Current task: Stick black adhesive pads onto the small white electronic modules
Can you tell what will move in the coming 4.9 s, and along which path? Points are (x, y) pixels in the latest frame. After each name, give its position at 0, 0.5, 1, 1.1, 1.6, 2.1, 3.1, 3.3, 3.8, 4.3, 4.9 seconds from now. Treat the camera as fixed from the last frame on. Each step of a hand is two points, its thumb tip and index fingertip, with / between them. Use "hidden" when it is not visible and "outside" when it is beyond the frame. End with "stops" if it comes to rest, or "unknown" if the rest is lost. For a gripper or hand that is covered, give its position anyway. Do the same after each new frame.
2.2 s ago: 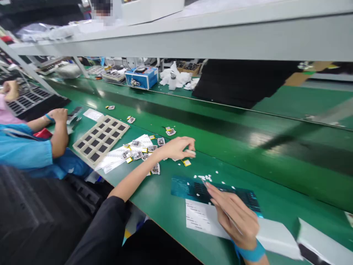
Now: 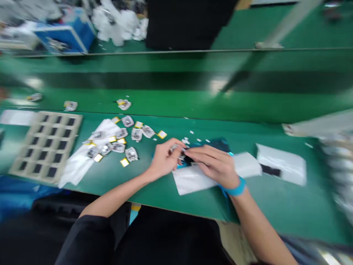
white electronic module with yellow battery: (178, 152) (187, 155) (184, 151) (180, 153) (183, 150) (184, 157) (202, 194) (177, 195) (187, 196) (188, 196) (174, 187)
metal tweezers: (194, 163) (196, 158) (198, 152) (197, 154) (195, 162) (205, 158) (219, 175) (222, 179) (223, 178) (221, 180) (237, 179)
long white printed backing strip: (212, 174) (212, 174) (212, 174) (212, 174) (212, 174) (212, 174) (221, 177) (210, 174) (212, 175) (211, 175) (209, 180)
left hand: (183, 147)/(187, 148) (188, 151)/(193, 148) (185, 153)/(188, 148) (182, 151)/(184, 146) (185, 149)/(184, 147) (187, 152)/(183, 154) (198, 191)/(199, 184) (178, 195)/(183, 189) (185, 195)/(190, 192) (187, 193)/(192, 188) (175, 183)/(180, 180)

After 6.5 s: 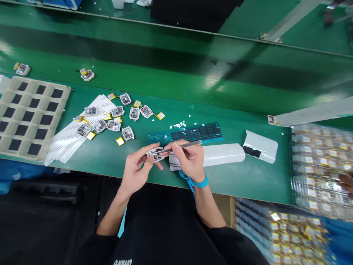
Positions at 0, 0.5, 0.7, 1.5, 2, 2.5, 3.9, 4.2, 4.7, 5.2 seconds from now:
white electronic module with yellow battery: (156, 154) (170, 156) (173, 151) (191, 109) (194, 106) (194, 104) (189, 103) (193, 101) (194, 102) (150, 80)
metal tweezers: (180, 146) (190, 144) (190, 146) (218, 128) (191, 140) (186, 140) (186, 149) (188, 149) (193, 144) (197, 144)
left hand: (157, 155)/(163, 145) (164, 156)/(171, 154) (166, 152)/(171, 153) (169, 117)/(170, 118) (172, 121)/(161, 121) (172, 123)/(159, 125) (169, 123)/(158, 127) (175, 122)/(166, 124) (175, 122)/(167, 122) (148, 90)/(141, 86)
right hand: (171, 143)/(161, 151) (188, 145)/(180, 144) (186, 145)/(179, 144) (211, 129)/(206, 120) (183, 143)/(177, 142) (180, 145)/(173, 143) (176, 146)/(171, 144) (178, 144)/(173, 141) (186, 137)/(177, 132) (189, 137)/(185, 130)

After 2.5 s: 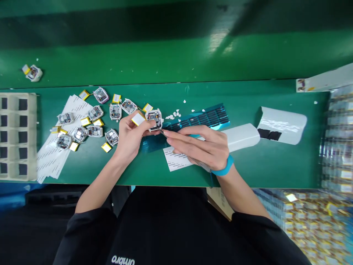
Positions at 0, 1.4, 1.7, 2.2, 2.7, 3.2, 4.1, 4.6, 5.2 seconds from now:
white electronic module with yellow battery: hidden hidden hidden hidden (109, 68) (88, 63) stops
white electronic module with yellow battery: (129, 107) (129, 107) (129, 107) (129, 107) (129, 107) (132, 114) (169, 128) (168, 127) (165, 131)
metal tweezers: (178, 140) (178, 151) (180, 151) (186, 145) (189, 148) (189, 147) (190, 133) (179, 140) (188, 138)
left hand: (157, 120)/(142, 125) (154, 121)/(141, 128) (159, 120)/(151, 123) (160, 119)/(152, 120) (125, 79)/(115, 76) (135, 116)/(129, 110) (180, 131)/(176, 128) (170, 121)/(172, 128) (168, 126)/(173, 129)
right hand: (171, 146)/(162, 147) (166, 148)/(159, 148) (168, 146)/(161, 144) (178, 134)/(163, 135) (180, 137)/(169, 136) (184, 134)/(175, 138) (178, 128)/(174, 119) (179, 129)/(168, 126) (183, 127)/(173, 127)

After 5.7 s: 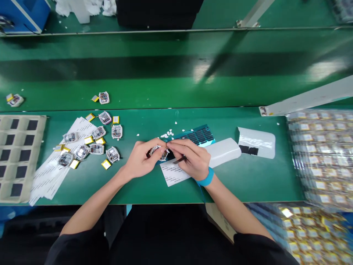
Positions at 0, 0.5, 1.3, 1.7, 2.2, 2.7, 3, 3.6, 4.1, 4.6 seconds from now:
white electronic module with yellow battery: (159, 152) (161, 152) (160, 152) (161, 151) (161, 154) (163, 153) (164, 154) (168, 155) (170, 188) (168, 183)
metal tweezers: (179, 160) (179, 158) (178, 162) (174, 166) (176, 166) (175, 170) (179, 174) (182, 145) (203, 157) (200, 159)
left hand: (165, 148)/(166, 154) (166, 146)/(165, 153) (165, 145)/(163, 149) (162, 147)/(162, 148) (164, 150)/(161, 152) (164, 150)/(161, 151) (165, 152)/(161, 152) (169, 156)/(170, 147) (167, 185)/(173, 187) (165, 180)/(171, 182)
right hand: (175, 148)/(164, 146) (177, 146)/(166, 141) (177, 144)/(168, 135) (169, 154)/(162, 146) (174, 152)/(162, 147) (171, 156)/(165, 148) (177, 157)/(166, 151) (171, 148)/(172, 153) (200, 150)/(189, 160) (189, 159)/(184, 162)

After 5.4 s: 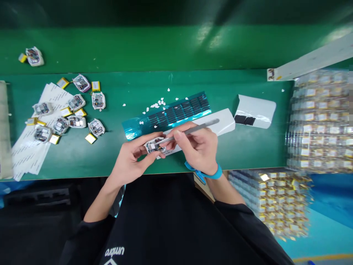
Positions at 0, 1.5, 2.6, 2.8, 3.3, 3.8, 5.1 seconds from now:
white electronic module with yellow battery: (155, 145) (138, 140) (158, 127) (147, 105) (145, 96) (147, 96) (146, 93)
metal tweezers: (190, 130) (201, 125) (185, 108) (191, 104) (174, 126) (172, 130) (181, 123)
left hand: (162, 152)/(164, 134) (149, 146)/(157, 137) (149, 131)/(156, 133) (144, 108)/(153, 109) (148, 99)/(140, 105) (149, 102)/(141, 110) (152, 97)/(142, 100)
right hand: (174, 132)/(168, 141) (173, 131)/(164, 129) (171, 109)/(163, 104) (179, 107)/(173, 96) (165, 126)/(154, 123) (164, 129)/(152, 124) (169, 123)/(165, 109)

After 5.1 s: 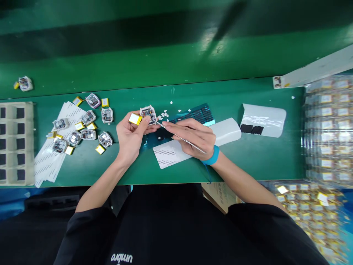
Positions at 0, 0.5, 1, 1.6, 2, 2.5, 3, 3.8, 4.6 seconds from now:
white electronic module with yellow battery: (148, 115) (145, 109) (119, 63) stops
white electronic module with yellow battery: (107, 115) (107, 115) (113, 107) (122, 94) (159, 119) (166, 129) (165, 129) (168, 135) (168, 134)
metal tweezers: (182, 138) (187, 135) (188, 139) (196, 136) (201, 118) (185, 137) (188, 126) (188, 129) (188, 124)
left hand: (154, 114)/(146, 114) (153, 109)/(142, 105) (108, 90)/(103, 90) (125, 98)/(121, 95) (171, 115)/(158, 125) (178, 124)/(170, 137) (173, 124)/(174, 123) (174, 132)/(176, 134) (171, 132)/(171, 128)
right hand: (171, 136)/(166, 127) (176, 129)/(174, 122) (176, 130)/(176, 129) (182, 130)/(177, 125) (198, 122)/(184, 122) (174, 130)/(169, 126) (175, 127)/(174, 126) (178, 125)/(173, 125) (184, 121)/(172, 114)

